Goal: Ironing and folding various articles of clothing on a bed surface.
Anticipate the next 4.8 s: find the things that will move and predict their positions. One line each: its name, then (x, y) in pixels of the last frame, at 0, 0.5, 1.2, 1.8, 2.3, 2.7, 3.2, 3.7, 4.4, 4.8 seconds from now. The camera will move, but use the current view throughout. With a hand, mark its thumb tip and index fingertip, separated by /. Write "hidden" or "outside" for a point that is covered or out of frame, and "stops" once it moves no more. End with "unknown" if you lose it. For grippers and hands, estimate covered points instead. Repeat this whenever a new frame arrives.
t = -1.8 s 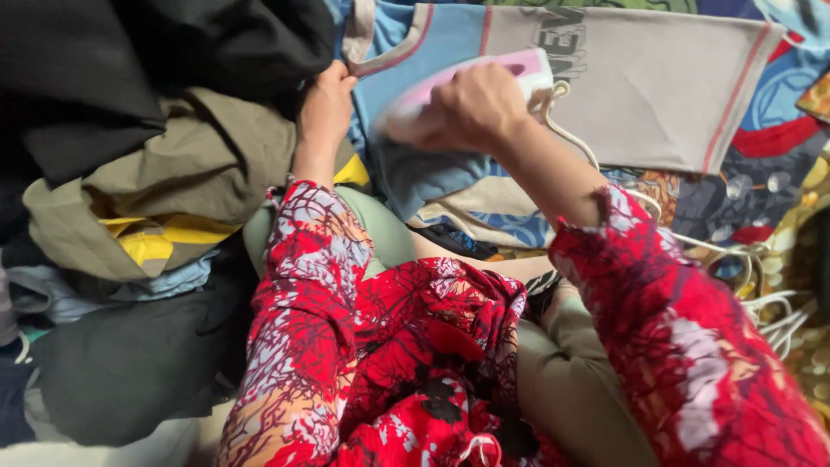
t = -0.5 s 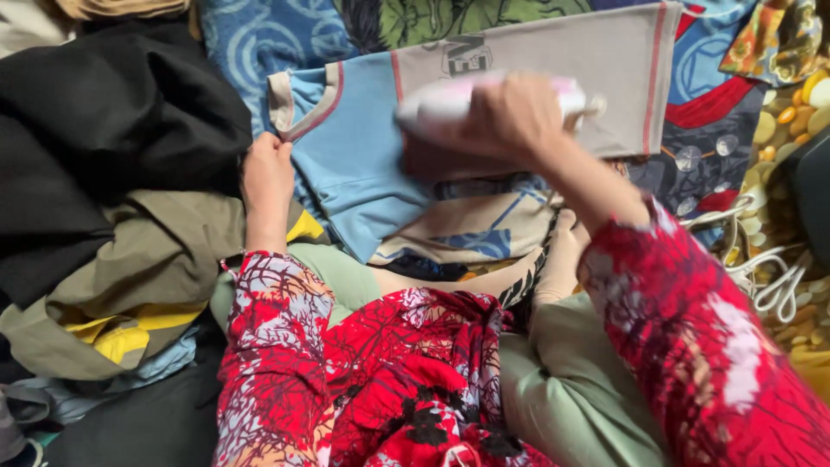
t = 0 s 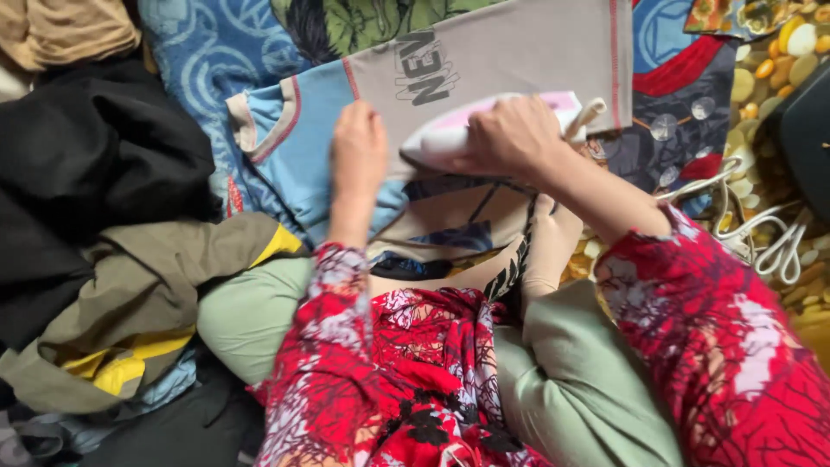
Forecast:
pink and white iron: (493, 132) (562, 31) (646, 45) (723, 58) (683, 99) stops
gray and blue T-shirt: (434, 97) (434, 97) (434, 97) (434, 97) (434, 97) (434, 97) (452, 100) (448, 99) stops
left hand: (372, 120)/(369, 120) (424, 121)/(427, 96) (455, 136)/(460, 103) (571, 173)/(590, 136) (352, 165)/(367, 151) (280, 192)/(292, 185) (266, 164)/(284, 164) (295, 177)/(287, 190) (306, 185)/(288, 192) (306, 179)/(282, 191)
right hand: (450, 156)/(488, 135) (526, 43)/(576, 23) unknown

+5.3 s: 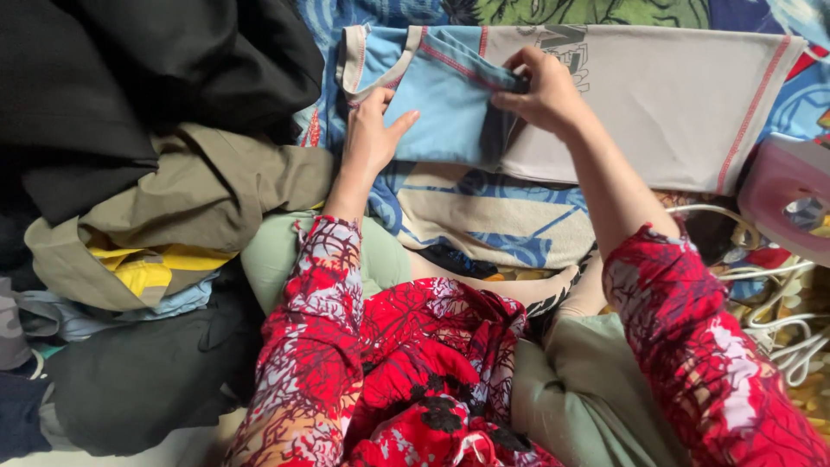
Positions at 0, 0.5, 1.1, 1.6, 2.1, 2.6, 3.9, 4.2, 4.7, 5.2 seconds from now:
pink and white iron: (791, 192) (791, 192) (791, 192) (791, 192) (791, 192) (791, 192) (791, 192) (791, 192) (756, 117) (520, 162)
gray and blue T-shirt: (564, 106) (566, 106) (560, 92) (561, 96) (560, 91) (538, 97) (572, 80) (572, 80) (572, 80) (576, 88)
left hand: (416, 113)/(394, 102) (404, 105)/(386, 88) (398, 99)/(375, 77) (467, 108)/(469, 61) (387, 102)/(336, 85) (386, 116)/(343, 111) (538, 169)/(512, 130) (706, 260)/(730, 226) (458, 178)/(455, 154) (416, 204)/(407, 198)
right hand: (495, 108)/(508, 77) (501, 118)/(551, 77) (485, 156)/(533, 110) (462, 141)/(484, 81) (617, 155)/(654, 138) (694, 146)/(685, 153) (663, 165)/(685, 160) (741, 239)/(798, 258) (739, 160)/(787, 149) (472, 197)/(510, 173)

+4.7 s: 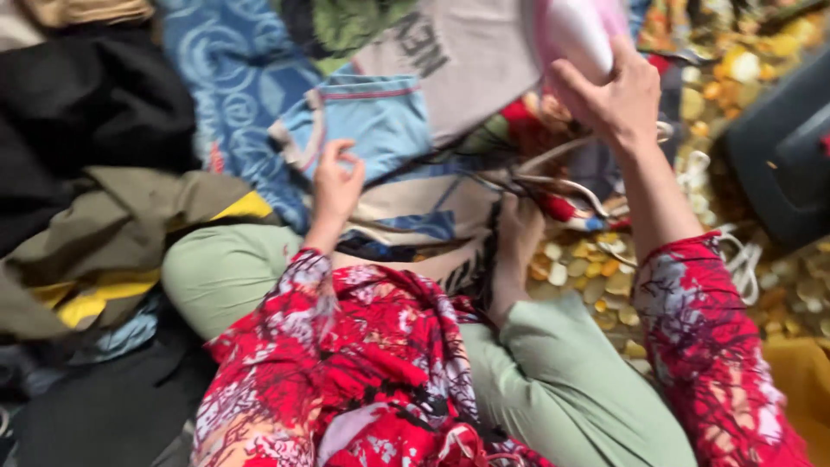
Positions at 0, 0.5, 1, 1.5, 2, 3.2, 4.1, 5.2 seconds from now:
pink and white iron: (581, 45) (412, 137) (394, 129) (391, 121) (384, 116) (370, 147) (379, 107) (547, 38)
gray and blue T-shirt: (434, 71) (455, 70) (456, 79) (449, 72) (454, 72) (457, 84) (461, 82) (422, 61)
left hand: (364, 165)/(355, 144) (337, 201)/(329, 199) (338, 207)/(332, 205) (294, 175)/(284, 182) (293, 175)/(284, 181) (301, 178)/(291, 185) (300, 177)/(292, 185) (326, 132)/(306, 111)
right hand: (563, 74)/(598, 57) (371, 172)/(399, 142) (344, 150)/(382, 124) (348, 143)/(389, 119) (340, 125)/(383, 107) (346, 195)/(370, 152) (346, 125)/(386, 103) (522, 82)/(545, 64)

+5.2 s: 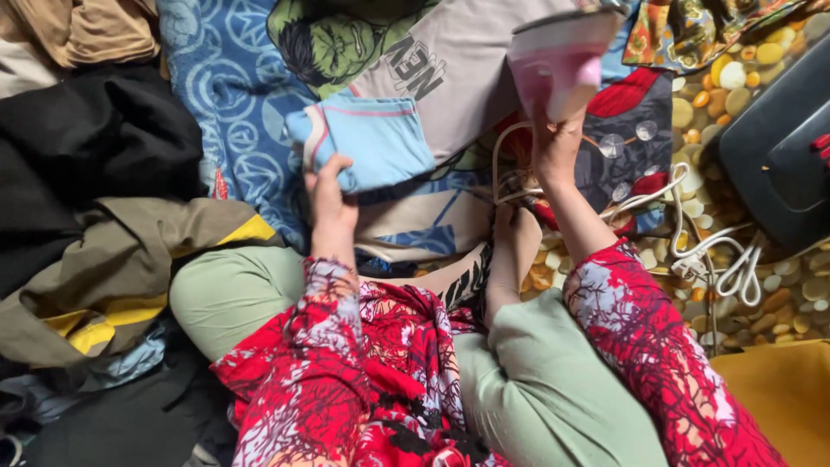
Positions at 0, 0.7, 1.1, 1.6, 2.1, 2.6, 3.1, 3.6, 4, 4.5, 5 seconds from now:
pink and white iron: (560, 62) (574, 79) (660, 81) (672, 68) stops
gray and blue T-shirt: (434, 84) (492, 42) (488, 61) (487, 85) (494, 83) (496, 83) (488, 87) (491, 83) (490, 80) (461, 119) (469, 128)
left hand: (347, 161)/(326, 141) (490, 63)/(434, 38) (434, 110)/(406, 104) (440, 155)/(432, 160) (400, 112)/(391, 104) (422, 105)/(407, 108) (404, 118)/(398, 122) (401, 118)/(391, 110) (408, 145)/(419, 130) (383, 184)/(388, 176) (454, 93)/(472, 127)
right hand: (536, 103)/(558, 85) (542, 116)/(559, 106) (605, 112)/(628, 111) (562, 150)/(599, 159) (491, 165)/(502, 155) (481, 159)/(482, 165) (476, 173)/(484, 182) (472, 184)/(500, 173) (465, 205)/(450, 180) (467, 231)/(451, 213) (492, 232)/(479, 211)

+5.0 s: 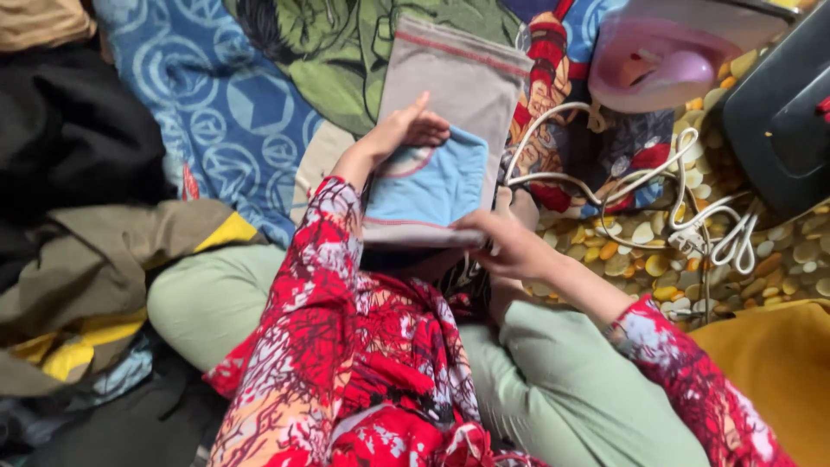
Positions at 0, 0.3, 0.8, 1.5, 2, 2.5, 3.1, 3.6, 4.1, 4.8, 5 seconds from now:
pink and white iron: (672, 52) (672, 52) (672, 52) (672, 52) (672, 52) (672, 52) (672, 52) (672, 52) (672, 52) (620, 35) (469, 72)
gray and blue T-shirt: (444, 136) (452, 104) (452, 103) (460, 95) (459, 109) (463, 80) (428, 125) (430, 122) (421, 118) stops
left hand: (425, 97)/(448, 130) (373, 72)/(425, 101) (396, 77)/(396, 89) (458, 91)/(451, 40) (425, 64)/(427, 35) (392, 106)/(390, 92) (416, 125)/(413, 102) (423, 122)/(400, 72) (455, 143)/(416, 69) (360, 146)/(349, 140) (361, 170)/(353, 171)
right hand: (474, 249)/(459, 230) (511, 110)/(535, 70) (502, 75)/(531, 54) (453, 121)/(489, 67) (498, 89)/(519, 53) (525, 115)/(532, 97) (484, 128)/(492, 113) (486, 69)/(497, 82) (470, 104)/(494, 64) (581, 67)/(630, 36) (467, 101)/(504, 67)

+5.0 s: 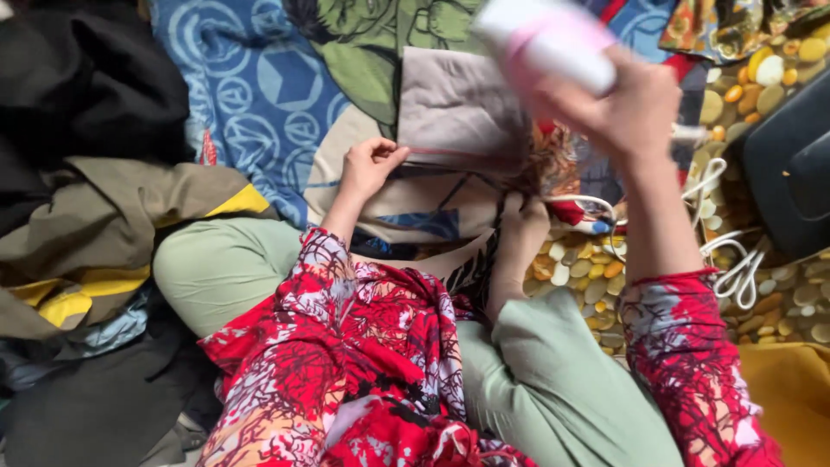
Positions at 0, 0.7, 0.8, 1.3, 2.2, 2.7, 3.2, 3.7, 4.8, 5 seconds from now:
pink and white iron: (564, 62) (454, 114) (457, 104) (461, 94) (468, 88) (499, 133) (544, 85) (604, 94) (493, 121) (475, 129)
left hand: (404, 150)/(395, 150) (408, 161)/(403, 158) (409, 161)/(403, 158) (412, 162)/(405, 158) (411, 162)/(405, 157) (413, 160)/(407, 156) (413, 156)/(405, 154) (439, 120)/(434, 113) (395, 131)/(386, 129) (397, 138)/(392, 138)
right hand: (546, 94)/(589, 65) (443, 137)/(483, 113) (443, 129)/(488, 106) (449, 85)/(496, 69) (447, 75)/(491, 58) (481, 150)/(518, 125) (541, 50)/(582, 36) (601, 59)/(631, 81) (462, 128)/(505, 103) (446, 144)/(487, 122)

